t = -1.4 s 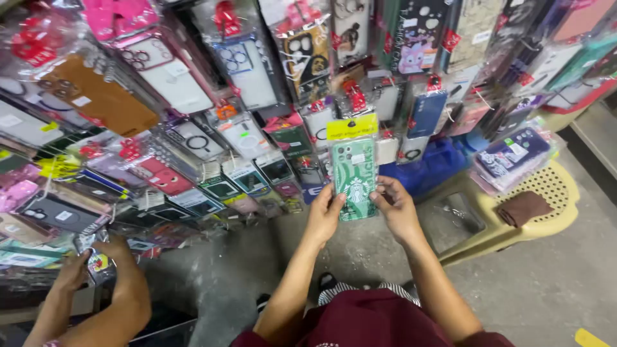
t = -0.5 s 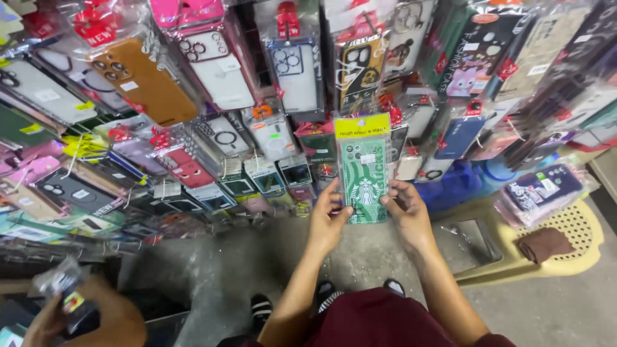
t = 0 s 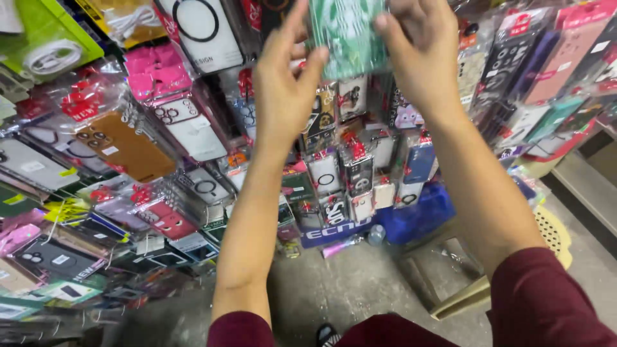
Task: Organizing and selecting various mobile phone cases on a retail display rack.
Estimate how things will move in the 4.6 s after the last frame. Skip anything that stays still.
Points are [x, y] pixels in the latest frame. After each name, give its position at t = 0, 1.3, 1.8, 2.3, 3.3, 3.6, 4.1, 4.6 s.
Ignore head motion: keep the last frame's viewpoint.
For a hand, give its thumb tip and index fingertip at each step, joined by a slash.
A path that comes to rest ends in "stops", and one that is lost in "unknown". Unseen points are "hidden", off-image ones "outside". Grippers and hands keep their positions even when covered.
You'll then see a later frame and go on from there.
green Starbucks phone case: [347, 29] hidden hidden hidden hidden outside hidden hidden
navy NASA phone case: [500, 197] [500, 197] [500, 197] [500, 197] [526, 193] [510, 121] outside outside
left hand: [324, 55]/[301, 1] outside unknown
right hand: [381, 23]/[392, 3] [374, 19]/outside [538, 74]/[542, 43] [558, 224]/[561, 220] [505, 223]/[523, 220] [494, 178]/[521, 160] [402, 58]/[419, 7] [378, 25]/outside

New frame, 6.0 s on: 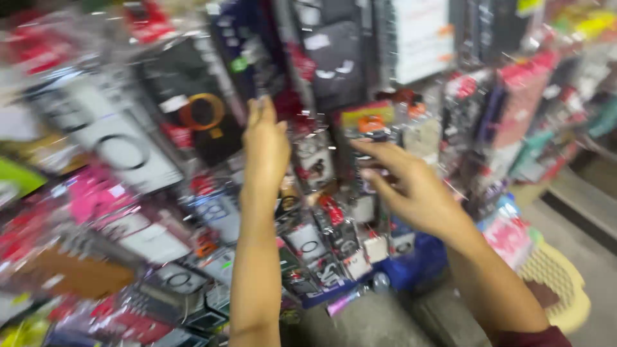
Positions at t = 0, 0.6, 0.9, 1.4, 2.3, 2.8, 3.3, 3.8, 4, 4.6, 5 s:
pink butterfly phone case: [506, 238] [515, 256] [508, 250] [551, 202] [263, 68] [262, 79] [264, 59] [259, 62] hidden hidden hidden
left hand: [281, 126]/[263, 99] [474, 267]/[469, 250] [468, 269]/[466, 255] [491, 240]/[486, 214] [285, 164]/[244, 127] [285, 163]/[248, 130] [284, 136]/[260, 104] [278, 147]/[267, 126] [269, 146]/[269, 133] [488, 282]/[475, 261] [491, 284]/[486, 263]
right hand: [371, 175]/[359, 144] [520, 292]/[526, 287] [490, 286]/[505, 284] [513, 253]/[544, 243] [313, 145]/[319, 97] [307, 147]/[311, 102] [301, 138]/[298, 91] [400, 195]/[380, 166] [544, 202]/[539, 170] [515, 297]/[528, 293] [507, 293]/[521, 294]

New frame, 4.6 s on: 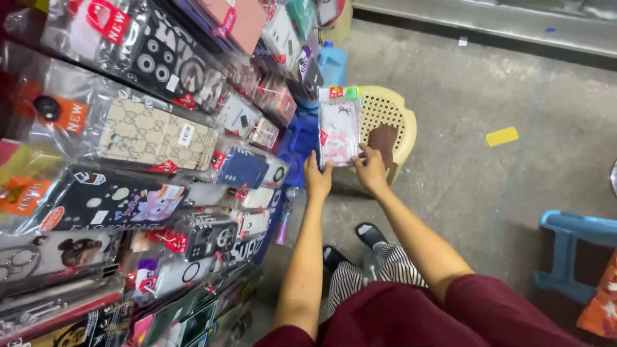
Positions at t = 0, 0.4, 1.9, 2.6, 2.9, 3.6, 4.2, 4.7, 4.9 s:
white bow-print phone case: [339, 130] [340, 134] hidden outside outside hidden hidden hidden hidden
pink camouflage phone case: hidden hidden [333, 144] [333, 144] [333, 144] [333, 144] [340, 136] [86, 192] outside
left hand: [332, 165]/[315, 153] [333, 167]/[319, 154] outside outside outside [294, 184]/[291, 166] [327, 163]/[320, 154] [160, 309]/[103, 302] outside
right hand: [353, 161]/[360, 148] [348, 162]/[357, 152] outside outside outside [363, 126]/[365, 114] [347, 164]/[353, 149] [215, 231]/[195, 176] outside

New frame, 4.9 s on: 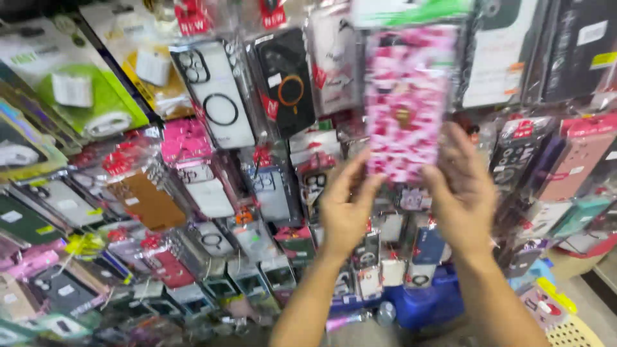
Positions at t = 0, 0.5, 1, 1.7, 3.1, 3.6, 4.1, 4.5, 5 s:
pink camouflage phone case: [407, 101] [345, 64] [344, 73] [334, 58] hidden [328, 95] hidden hidden hidden
mauve phone case with red hearts: [545, 307] [545, 307] [545, 307] [545, 307] [543, 310] [566, 247] [377, 70] [351, 60] [350, 55]
left hand: [385, 180]/[372, 151] [333, 137]/[319, 106] [332, 142]/[320, 113] [326, 133]/[320, 94] [499, 325]/[500, 311] [509, 282]/[507, 261] [358, 163]/[341, 124] [338, 136]/[319, 99] [343, 142]/[328, 105]
right hand: [427, 172]/[456, 127] [372, 122]/[390, 77] [364, 130]/[376, 86] [350, 115]/[353, 73] [515, 340]/[531, 344] [534, 298]/[560, 291] [390, 157]/[413, 102] [363, 127]/[388, 78] [357, 126]/[359, 85]

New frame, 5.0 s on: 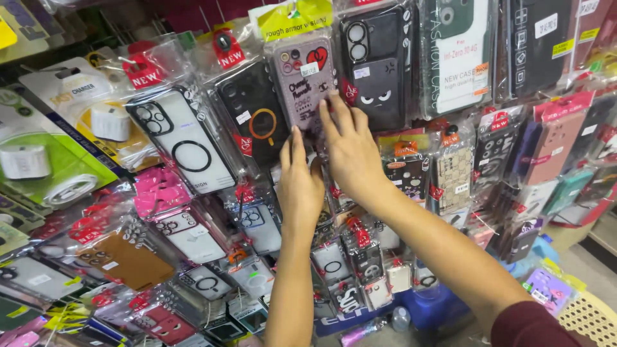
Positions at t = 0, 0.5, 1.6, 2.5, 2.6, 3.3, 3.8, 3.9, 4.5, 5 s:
purple Luck Day phone case: [548, 289] [548, 289] [545, 292] [413, 105] [376, 93] [318, 90] [314, 75] [318, 77] hidden hidden
black Air Jordan phone case: hidden hidden hidden [553, 292] [553, 292] [553, 292] [553, 292] [553, 292] [553, 292] [539, 299]
left hand: [318, 163]/[296, 128] [310, 165]/[303, 132] [507, 313]/[502, 298] [380, 191]/[369, 162] [352, 177]/[335, 144] [318, 159]/[302, 126] [314, 155]/[306, 114] [315, 158]/[303, 118] [479, 258]/[483, 250] [511, 314]/[507, 297]
right hand: [329, 144]/[323, 104] [329, 149]/[314, 114] [528, 322]/[541, 325] [416, 181]/[444, 130] [389, 161]/[409, 111] [344, 149]/[344, 107] [336, 142]/[327, 101] [341, 156]/[328, 112] [594, 301]/[610, 297] [529, 325]/[545, 328]

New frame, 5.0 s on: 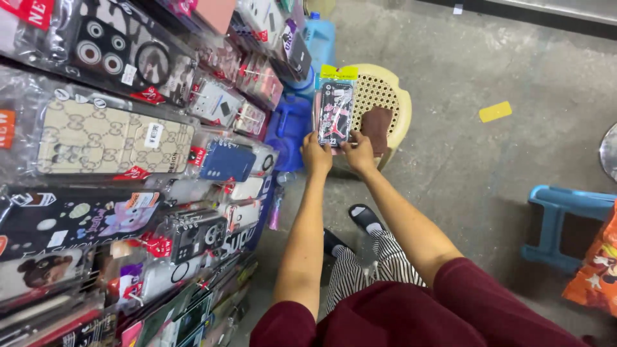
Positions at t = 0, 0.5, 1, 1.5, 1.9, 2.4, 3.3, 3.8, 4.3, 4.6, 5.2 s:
black Air Jordan phone case: [335, 112] [323, 98] outside hidden outside outside hidden hidden hidden hidden hidden
plain pink phone case: hidden hidden [303, 251] [303, 251] [303, 251] [303, 251] [328, 123] [288, 114] hidden hidden hidden
left hand: [329, 145]/[318, 133] [308, 161]/[284, 141] outside unknown
right hand: [342, 143]/[352, 132] [332, 147]/[343, 125] outside unknown

